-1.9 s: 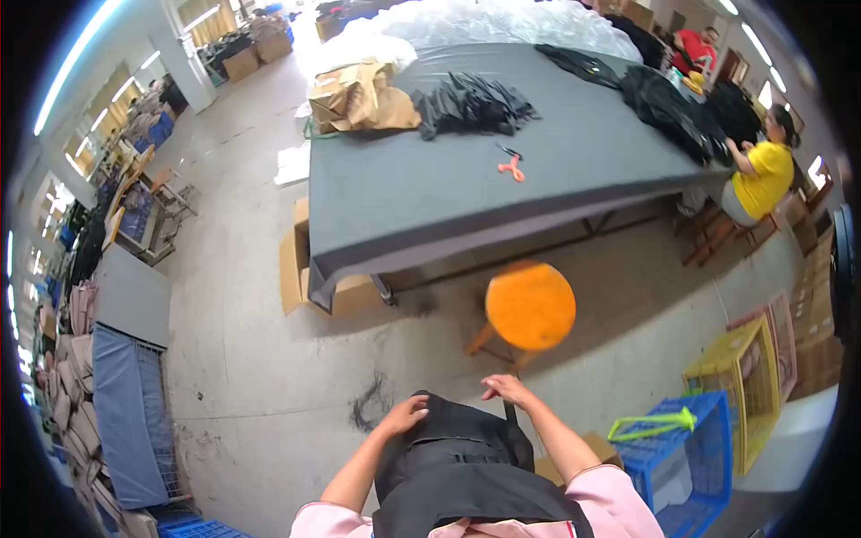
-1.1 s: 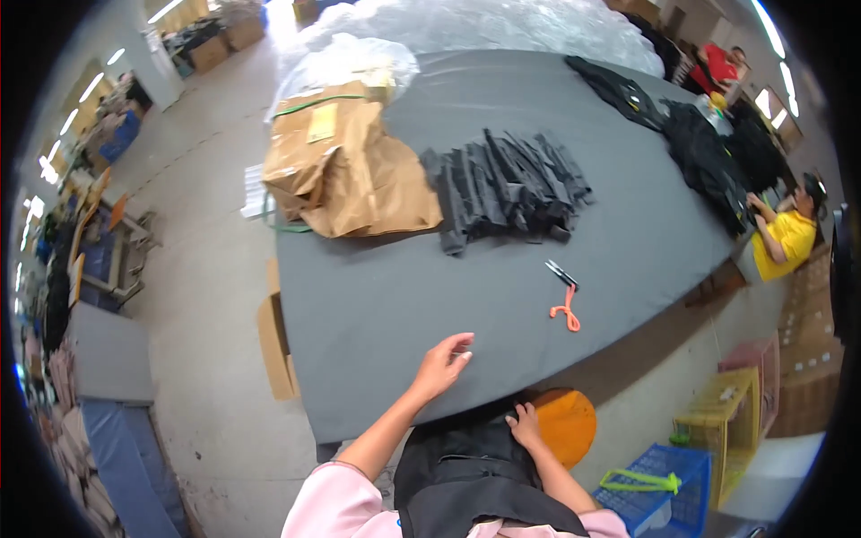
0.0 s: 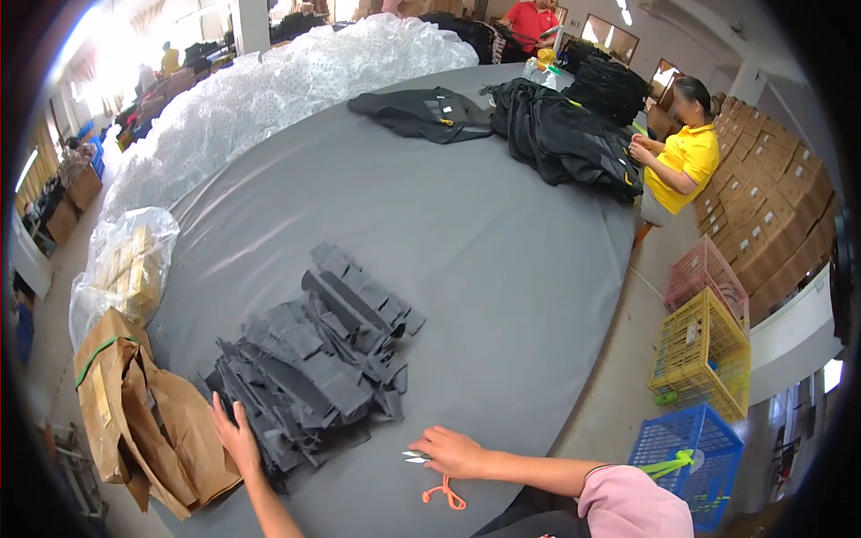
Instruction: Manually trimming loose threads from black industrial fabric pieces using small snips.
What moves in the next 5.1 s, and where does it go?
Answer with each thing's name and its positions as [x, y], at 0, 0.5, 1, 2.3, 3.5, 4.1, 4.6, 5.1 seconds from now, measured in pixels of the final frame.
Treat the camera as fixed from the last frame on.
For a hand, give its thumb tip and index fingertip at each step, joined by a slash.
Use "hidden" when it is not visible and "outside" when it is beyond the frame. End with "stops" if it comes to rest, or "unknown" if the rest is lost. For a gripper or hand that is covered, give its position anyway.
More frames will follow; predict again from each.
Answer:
small thread snips with orange cord loop: [421, 457] [488, 368] [490, 377] [493, 374] [503, 362] [510, 363] [493, 374] [488, 366]
left hand: [236, 405]/[214, 393] [201, 403]/[180, 408] [227, 376]/[206, 375] [337, 271]/[317, 260] [242, 413]/[222, 414] [174, 402]/[155, 398] [275, 517]/outside outside
right hand: [426, 462]/[412, 443] [496, 366]/[485, 360] [488, 385]/[487, 366] [492, 381]/[492, 364] [499, 373]/[497, 361] [505, 370]/[502, 357] [495, 383]/[489, 360] [490, 375]/[485, 356]

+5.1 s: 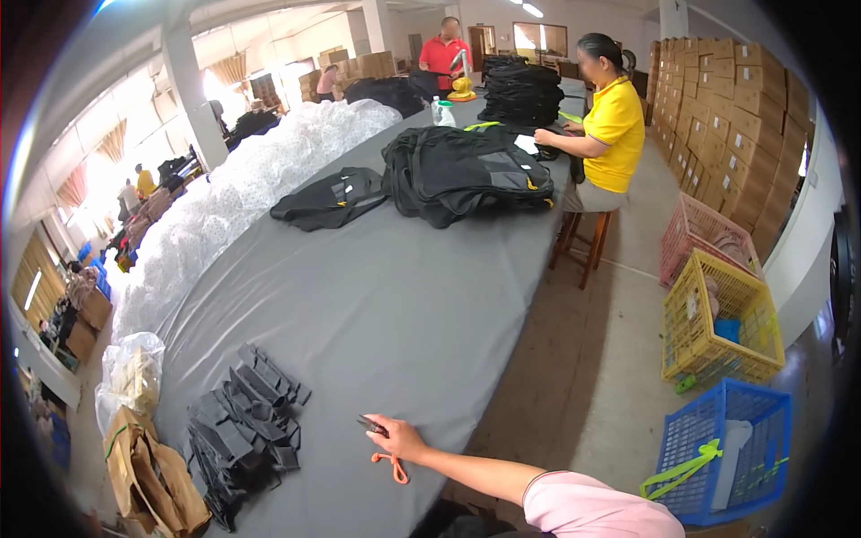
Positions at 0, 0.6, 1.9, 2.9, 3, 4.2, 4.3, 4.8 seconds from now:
small thread snips with orange cord loop: [374, 426] [420, 428] [291, 358] [391, 302] [398, 297] [463, 373] [470, 379] [497, 384]
pile of dark grey fabric strips: [245, 428] [245, 428] [250, 437] [359, 366] [365, 361] stops
left hand: outside outside [206, 467]/[196, 470] [324, 380]/[289, 392] [331, 374]/[294, 386] [332, 413]/[337, 414] [332, 359]/[339, 366] [318, 248]/[329, 258]
right hand: [371, 434]/[367, 418] [417, 441]/[411, 416] [285, 364]/[287, 354] [378, 309]/[378, 301] [386, 302]/[386, 294] [452, 369]/[450, 371] [467, 370]/[465, 369] [485, 376]/[486, 374]

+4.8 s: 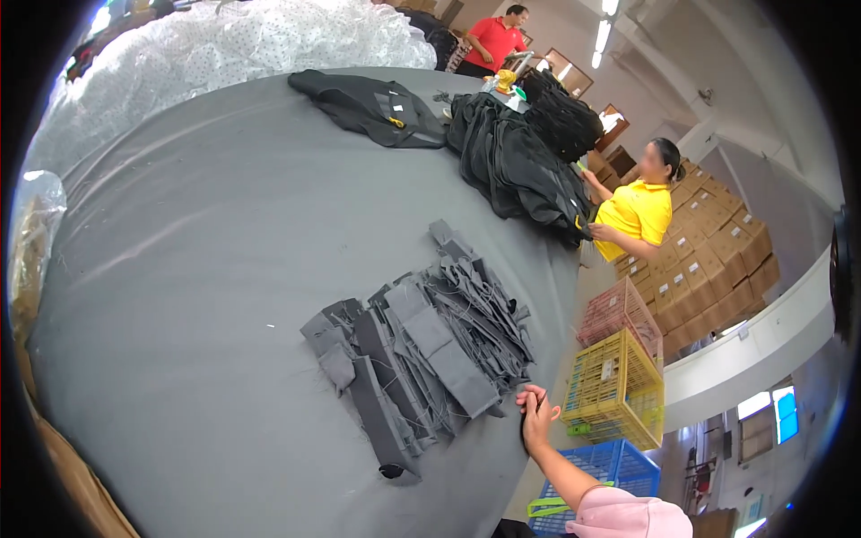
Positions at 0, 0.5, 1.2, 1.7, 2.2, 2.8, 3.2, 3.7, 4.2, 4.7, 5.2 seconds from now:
small thread snips with orange cord loop: [540, 402] [551, 382] [410, 449] [448, 502] [379, 536] outside outside outside outside outside outside
dark grey sewn fabric strip: hidden hidden [372, 426] outside outside outside outside outside outside outside outside
left hand: [381, 159]/[377, 179] outside outside outside/[330, 525] outside outside outside outside outside outside outside
right hand: [529, 392]/[524, 389] [556, 372]/[541, 372] [388, 457]/[400, 447] [417, 521]/[406, 516] outside/[349, 528] outside outside outside outside outside outside

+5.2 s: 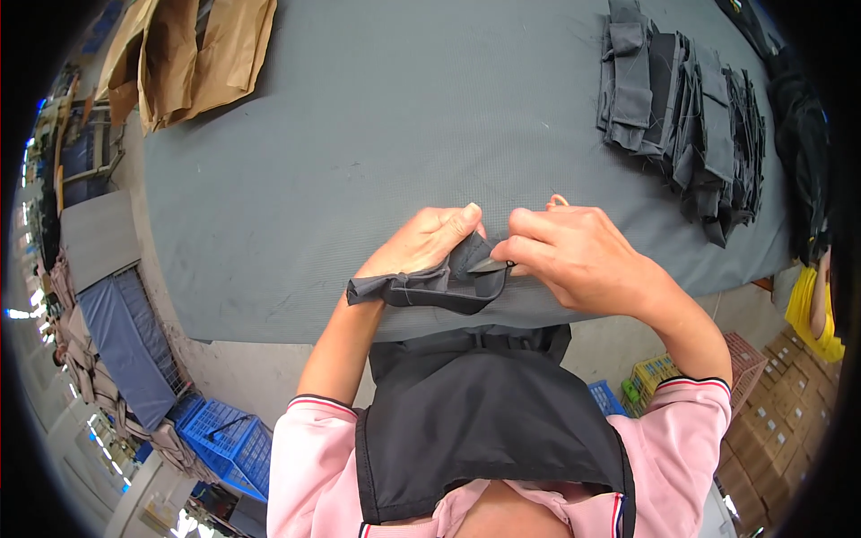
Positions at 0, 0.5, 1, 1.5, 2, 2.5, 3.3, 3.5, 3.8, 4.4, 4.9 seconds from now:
small thread snips with orange cord loop: [496, 265] [490, 268] [491, 272] [492, 276] [546, 280] [538, 250] [508, 231] [544, 247] [542, 249] [542, 235] [511, 236]
dark grey sewn fabric strip: [437, 281] [439, 284] [440, 289] [440, 287] [453, 267] [467, 268] [469, 267] [467, 259] [512, 204] [470, 189] [481, 184]
left hand: [480, 203]/[479, 250] [489, 209]/[489, 253] [490, 217]/[481, 262] [492, 213]/[484, 264] [476, 189]/[472, 236] [483, 180]/[476, 219] [476, 179]/[463, 219] [470, 181]/[463, 212] [494, 219]/[475, 162] [476, 240]/[451, 177] [478, 242]/[457, 177]
right hand: [527, 265]/[515, 254] [515, 274]/[519, 263] [511, 282]/[512, 272] [524, 272]/[516, 266] [509, 285]/[506, 251] [514, 254]/[511, 238] [530, 255]/[520, 230] [533, 259]/[534, 226] [518, 247]/[528, 233] [530, 248]/[538, 214] [530, 249]/[526, 225]

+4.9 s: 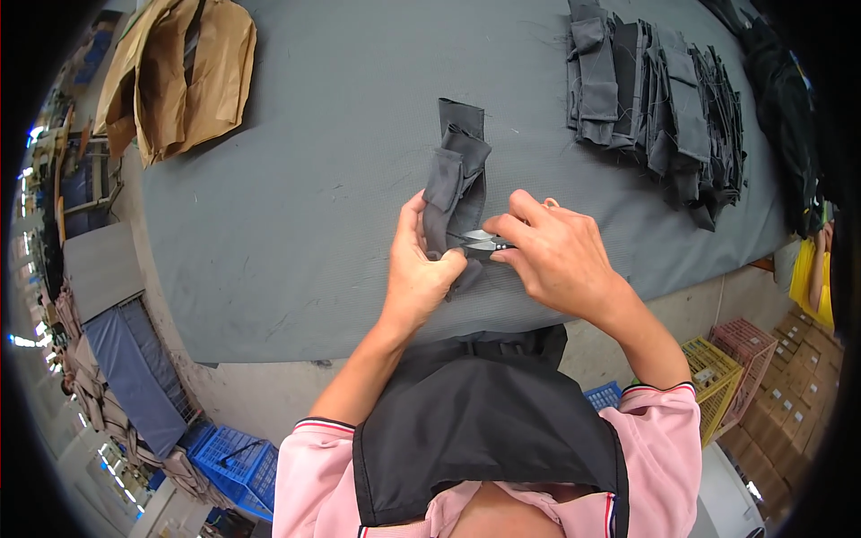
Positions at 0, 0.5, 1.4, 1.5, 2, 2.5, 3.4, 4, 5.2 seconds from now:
small thread snips with orange cord loop: [487, 242] [487, 248] [499, 230] [499, 226] [484, 272] [459, 271] [468, 253] [466, 254] [486, 235]
dark grey sewn fabric strip: [456, 195] [464, 195] [429, 194] [432, 191] [403, 186] [411, 188] [421, 188] [421, 189] [428, 202]
left hand: [457, 251]/[434, 191] [459, 252]/[441, 191] [439, 226]/[440, 197] [430, 214]/[448, 197] [375, 189]/[428, 172] [386, 197]/[437, 180] [405, 213]/[451, 196] [407, 218]/[449, 200] [410, 223]/[441, 210]
right hand: [507, 253]/[500, 229] [507, 254]/[498, 234] [490, 245]/[492, 222] [478, 239]/[486, 210] [469, 276]/[481, 253] [462, 281]/[469, 262] [465, 259]/[477, 242] [465, 261]/[475, 247] [480, 252]/[491, 236]

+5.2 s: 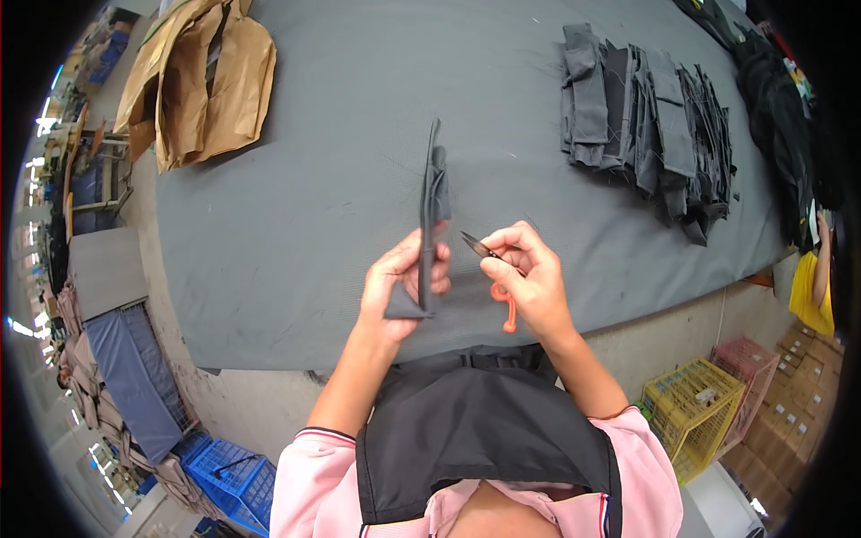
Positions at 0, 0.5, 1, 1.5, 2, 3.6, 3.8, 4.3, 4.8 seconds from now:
small thread snips with orange cord loop: [484, 250] [458, 280] [457, 284] [451, 283] [453, 284] [521, 252] [521, 259] [528, 258] [502, 248]
dark grey sewn fabric strip: [432, 219] [453, 233] [453, 232] [449, 229] [445, 228] [462, 254] [462, 255] [461, 261] [470, 262]
left hand: [415, 238]/[444, 227] [438, 263]/[485, 245] [431, 261]/[477, 250] [432, 251]/[471, 231] [435, 249]/[471, 229] [464, 247]/[454, 222] [467, 249]/[447, 220] [466, 261]/[448, 228] [473, 266]/[451, 233]
right hand: [479, 266]/[489, 251] [458, 283]/[464, 267] [460, 288]/[466, 272] [447, 289]/[458, 272] [443, 289]/[456, 273] [519, 261]/[529, 238] [520, 266]/[531, 243] [516, 262]/[527, 243] [499, 256]/[509, 239]

